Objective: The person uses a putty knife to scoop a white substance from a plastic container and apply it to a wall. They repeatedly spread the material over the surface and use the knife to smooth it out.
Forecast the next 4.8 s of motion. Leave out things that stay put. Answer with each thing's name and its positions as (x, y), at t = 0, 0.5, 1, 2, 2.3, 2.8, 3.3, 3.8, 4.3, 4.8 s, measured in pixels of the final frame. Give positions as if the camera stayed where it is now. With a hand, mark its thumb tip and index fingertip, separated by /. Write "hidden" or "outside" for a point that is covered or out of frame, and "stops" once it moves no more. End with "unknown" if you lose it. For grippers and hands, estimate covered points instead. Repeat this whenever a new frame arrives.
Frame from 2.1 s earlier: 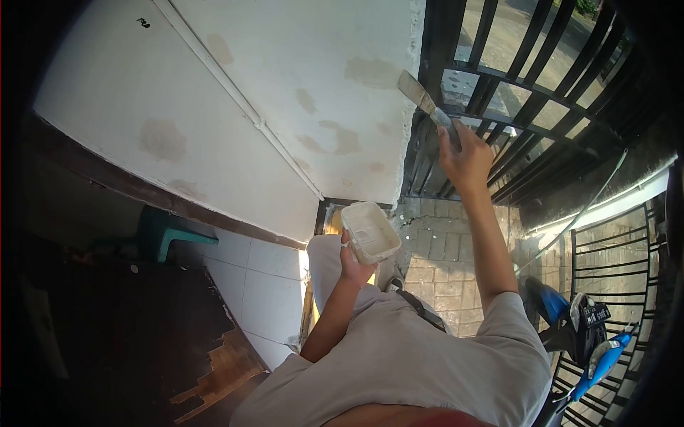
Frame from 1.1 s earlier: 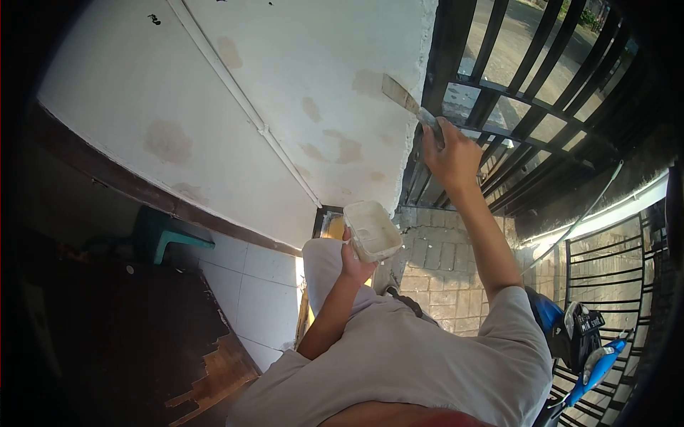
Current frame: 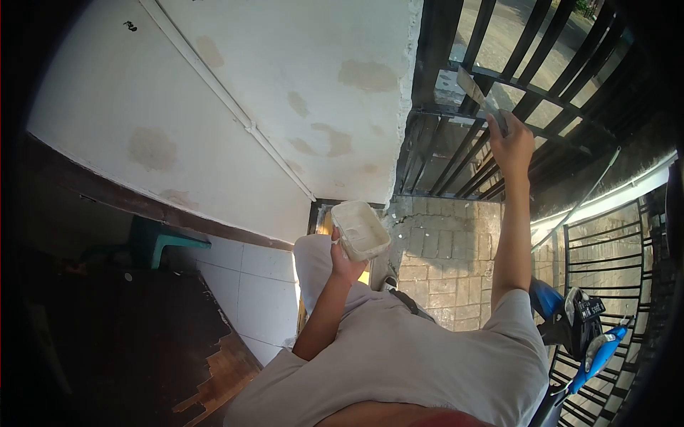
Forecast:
white plastic putty container: (360, 230) (363, 229) (369, 232) (362, 234) (360, 231) (374, 230) (376, 235) (366, 234) (367, 231) (371, 237)
gray-handled putty knife: (486, 104) (396, 106) (399, 111) (406, 94) (431, 115) (505, 145) (398, 87) (414, 101) (490, 123) (399, 96)
left hand: (332, 226)/(356, 217) (334, 225)/(358, 214) (340, 229)/(365, 217) (334, 233)/(357, 219) (332, 230)/(355, 216) (346, 226)/(370, 214) (349, 234)/(371, 221) (340, 235)/(363, 221) (339, 230)/(361, 216) (342, 236)/(366, 224)
right hand: (490, 116)/(499, 114) (409, 119)/(419, 111) (415, 126)/(424, 116) (419, 106)/(430, 104) (440, 132)/(451, 129) (511, 153)/(513, 156) (414, 95)/(423, 94) (429, 109)/(439, 109) (497, 131)/(502, 136) (413, 103)/(422, 103)

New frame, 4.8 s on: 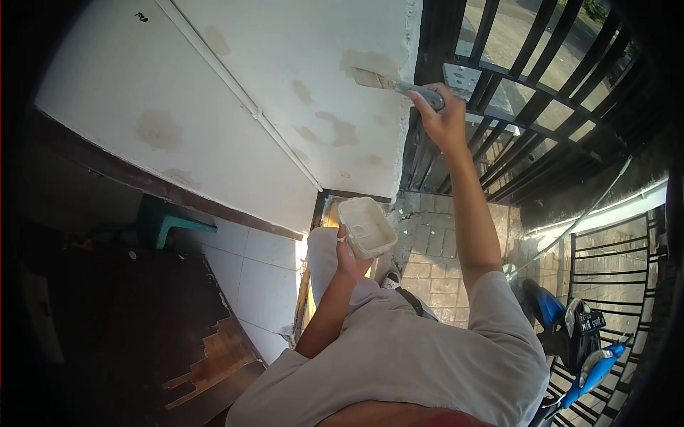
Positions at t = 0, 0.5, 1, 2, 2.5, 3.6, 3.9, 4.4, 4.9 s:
white plastic putty container: (368, 226) (377, 222) (369, 227) (363, 213) (382, 195) (377, 148) (373, 149) (365, 144) (371, 145)
gray-handled putty knife: (398, 85) (492, 149) (422, 78) (488, 129) (447, 174) (408, 77) (445, 100) (433, 103) (453, 113)
left hand: (339, 223)/(364, 214) (350, 216)/(374, 208) (341, 222)/(366, 212) (336, 210)/(360, 199) (346, 182)/(378, 170) (346, 140)/(377, 129) (342, 139)/(371, 130) (336, 131)/(366, 124) (343, 128)/(378, 125)
right hand: (411, 93)/(421, 93) (505, 160)/(511, 162) (440, 83)/(448, 86) (518, 143)/(513, 140) (474, 179)/(466, 166) (425, 81)/(426, 78) (464, 104)/(461, 100) (446, 116)/(451, 108) (459, 126)/(467, 119)

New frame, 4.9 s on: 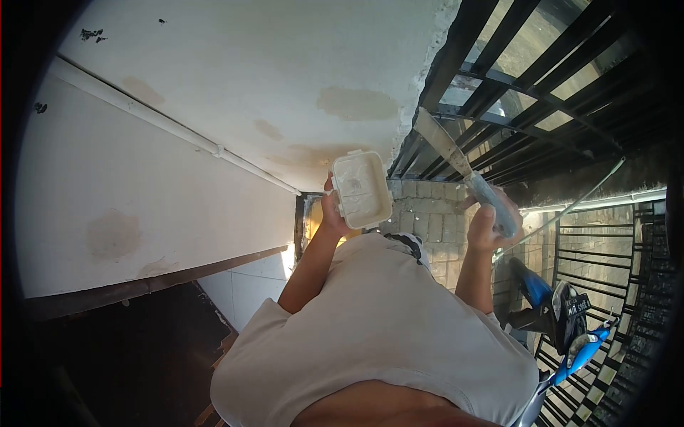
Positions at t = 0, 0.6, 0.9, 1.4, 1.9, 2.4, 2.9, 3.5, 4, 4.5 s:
white plastic putty container: (361, 189) (358, 190) (362, 190) (368, 191) (367, 190) (372, 191) (372, 189) (424, 183) (463, 175) (472, 179)
gray-handled putty knife: (470, 177) (449, 168) (427, 137) (430, 125) (435, 123) (402, 131) (485, 175) (474, 217) (492, 206) (500, 218)
left hand: (326, 170)/(367, 160) (323, 172)/(363, 163) (327, 171)/(364, 163) (334, 170)/(372, 164) (333, 170)/(371, 164) (339, 171)/(375, 165) (338, 165)/(381, 161) (398, 157)/(431, 155) (435, 154)/(465, 147) (446, 169)/(472, 152)
right hand: (478, 202)/(485, 184) (461, 191)/(464, 175) (444, 155)/(451, 145) (448, 142)/(456, 134) (456, 142)/(463, 133) (426, 145)/(430, 136) (509, 197)/(502, 181) (480, 238)/(488, 224) (493, 222)/(501, 209) (503, 233)/(507, 219)

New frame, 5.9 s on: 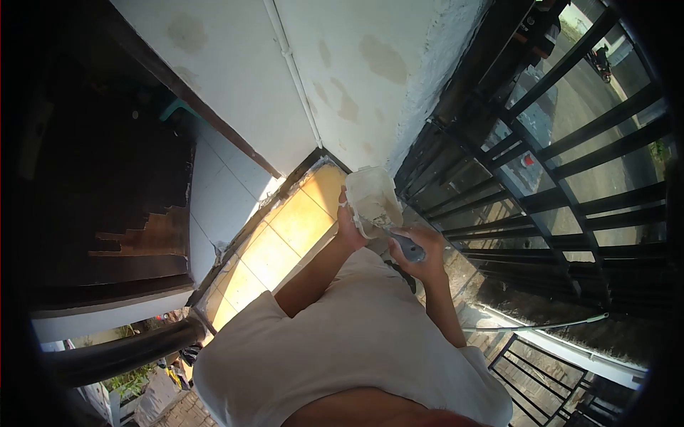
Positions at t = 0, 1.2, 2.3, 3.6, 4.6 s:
white plastic putty container: (374, 201) hidden (305, 166) (289, 176) (333, 202)
gray-handled putty knife: (389, 230) (329, 197) (312, 195) (306, 197) (356, 184)
right hand: (393, 240)/(395, 229) (328, 212)/(337, 199) (314, 208)/(319, 196) (308, 216)/(317, 202) (370, 181)/(364, 184)

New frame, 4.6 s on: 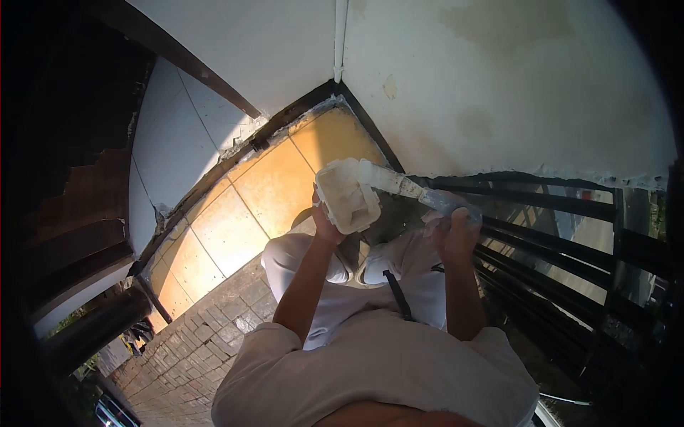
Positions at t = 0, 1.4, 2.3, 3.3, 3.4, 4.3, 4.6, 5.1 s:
white plastic putty container: (347, 195) (350, 164) (357, 160) stops
gray-handled putty knife: (421, 193) (402, 121) (407, 117) (399, 125) (400, 121) (409, 111) (396, 126) (404, 114)
left hand: (314, 188)/(346, 176) (324, 160)/(342, 144) (330, 154)/(351, 140) (328, 147)/(348, 133) (328, 147)/(349, 133) (325, 147)/(344, 132) (325, 147)/(344, 132) (330, 148)/(350, 136)
right hand: (461, 207)/(434, 195) (407, 130)/(411, 123) (410, 120)/(419, 121) (407, 138)/(420, 127) (411, 133)/(423, 120) (420, 111)/(433, 108) (404, 132)/(421, 130) (406, 118)/(422, 122)

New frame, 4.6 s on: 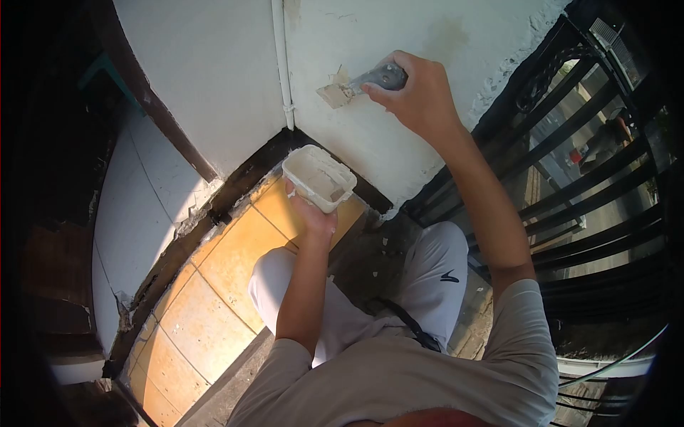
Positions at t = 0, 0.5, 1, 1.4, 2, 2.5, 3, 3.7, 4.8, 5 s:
white plastic putty container: (320, 177) (324, 180) (323, 178) (326, 178) (310, 217) (298, 243) (335, 204) (368, 180) (328, 162) (323, 163)
gray-handled putty knife: (357, 84) (362, 79) (381, 133) (366, 213) (350, 241) (345, 261) (371, 227) (399, 216) (371, 123) (366, 120)
left hand: (285, 177)/(304, 157) (292, 176)/(313, 158) (289, 177)/(309, 157) (286, 180)/(313, 153) (273, 228)/(288, 196) (263, 259)/(281, 223) (295, 211)/(320, 180) (329, 176)/(357, 154) (290, 165)/(312, 145) (287, 165)/(309, 144)
right hand: (368, 86)/(387, 81) (367, 82)/(386, 83) (398, 139)/(409, 135) (380, 236)/(380, 224) (359, 272)/(357, 253) (362, 279)/(355, 261) (380, 251)/(379, 230) (399, 243)/(406, 226) (369, 152)/(379, 132) (366, 146)/(377, 121)

